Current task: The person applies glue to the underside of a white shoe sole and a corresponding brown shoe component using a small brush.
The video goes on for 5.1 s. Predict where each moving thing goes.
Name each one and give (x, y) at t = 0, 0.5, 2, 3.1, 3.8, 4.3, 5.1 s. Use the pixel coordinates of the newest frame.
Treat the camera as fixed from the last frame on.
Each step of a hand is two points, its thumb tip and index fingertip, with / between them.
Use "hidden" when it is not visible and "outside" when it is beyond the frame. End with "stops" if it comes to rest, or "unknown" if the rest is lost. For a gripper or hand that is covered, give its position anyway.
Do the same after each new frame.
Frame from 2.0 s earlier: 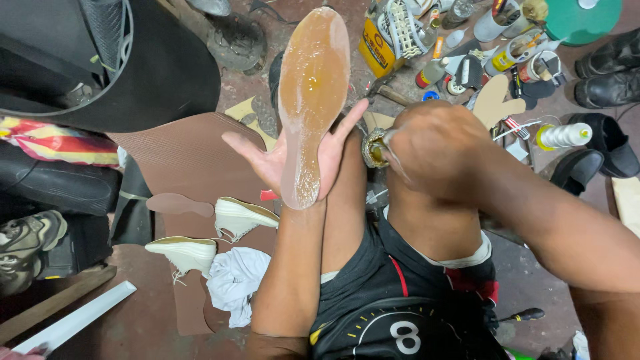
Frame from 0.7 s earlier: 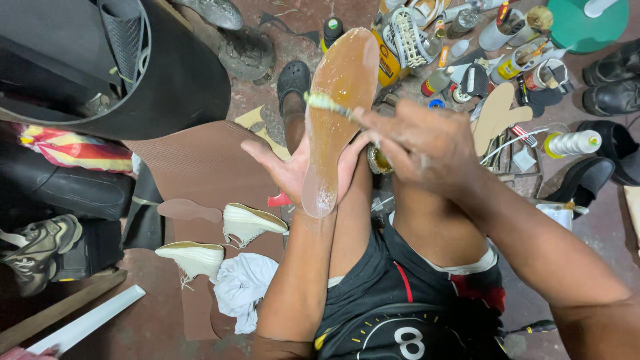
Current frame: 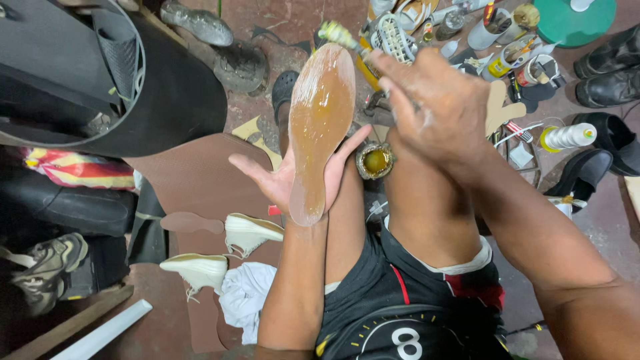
brown shoe sole: (318, 128) (314, 141) (319, 138) (303, 127) (275, 133) (276, 116) (287, 109)
small glue brush: (365, 54) (411, 61) (349, 105) (330, 215) (380, 157) (434, 174) (330, 194)
left hand: (227, 162)/(304, 93) (222, 161)/(294, 91) (222, 155)/(308, 86) (231, 137)/(290, 78) (229, 141)/(260, 107) (194, 173)/(270, 101) (193, 162)/(272, 82)
right hand: (392, 92)/(376, 65) (427, 84)/(416, 60) (375, 131)/(355, 107) (366, 215)/(345, 198) (390, 157)/(401, 153) (462, 180)/(437, 169) (371, 206)/(344, 189)

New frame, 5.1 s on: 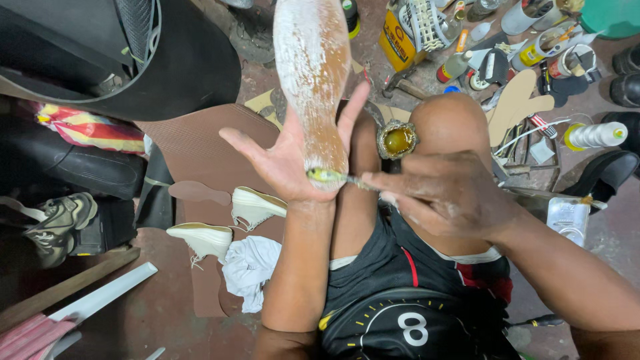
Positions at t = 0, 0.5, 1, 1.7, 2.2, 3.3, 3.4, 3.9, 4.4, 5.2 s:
brown shoe sole: (315, 85) (308, 90) (291, 97) (291, 105) (286, 126) (226, 160) (227, 163) (243, 145) (243, 145) (236, 132)
small glue brush: (352, 180) (351, 189) (365, 186) (351, 169) (322, 143) (465, 86) (465, 85) (517, 88) (471, 80) (515, 83)
white lace-up shoe: (256, 207) (256, 207) (256, 207) (256, 207) (256, 207) (256, 207) (256, 207) (256, 207) (269, 201) (264, 205)
left hand: (213, 133)/(302, 55) (210, 141)/(294, 60) (200, 145)/(279, 65) (202, 158)/(283, 79) (206, 177)/(284, 104) (247, 177)/(270, 179) (274, 172)/(288, 175) (277, 181)/(287, 191) (242, 182)/(250, 179) (256, 141)/(219, 162)
right hand: (393, 197)/(368, 176) (392, 204)/(369, 183) (403, 207)/(383, 184) (390, 188)/(367, 168) (366, 170)/(347, 144) (477, 114)/(483, 99) (480, 113)/(485, 98) (509, 115)/(521, 96) (482, 108)/(487, 96) (531, 121)/(532, 112)

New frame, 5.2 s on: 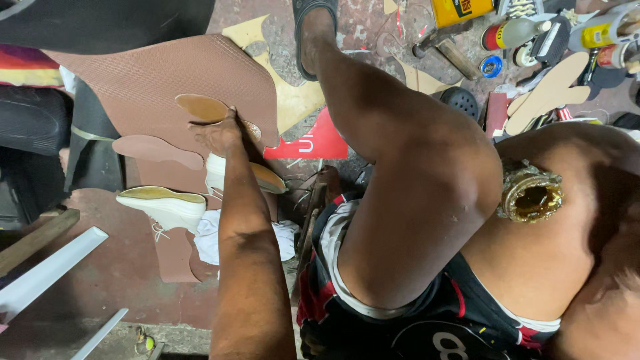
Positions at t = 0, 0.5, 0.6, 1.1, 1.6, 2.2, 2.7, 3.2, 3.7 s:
brown shoe sole: (215, 115) (213, 124) (205, 135) outside outside hidden hidden hidden (207, 250)
small glue brush: (629, 141) outside outside (358, 178) (374, 194) (395, 233) (295, 293) (302, 285) (474, 214)
left hand: (234, 106)/(183, 127) (223, 102)/(207, 112) (224, 113)/(206, 116) (286, 199)/(242, 150) (200, 221)/(247, 173) (148, 245)/(190, 151) (163, 258)/(215, 152) (186, 236)/(241, 150) (192, 164)/(209, 130)
right hand: (630, 196)/(621, 174) outside/(622, 174) outside/(629, 168) (361, 226)/(341, 209) (395, 230)/(348, 236) (409, 275)/(402, 258) (351, 324)/(313, 305) (359, 315)/(317, 304) (491, 250)/(493, 223)

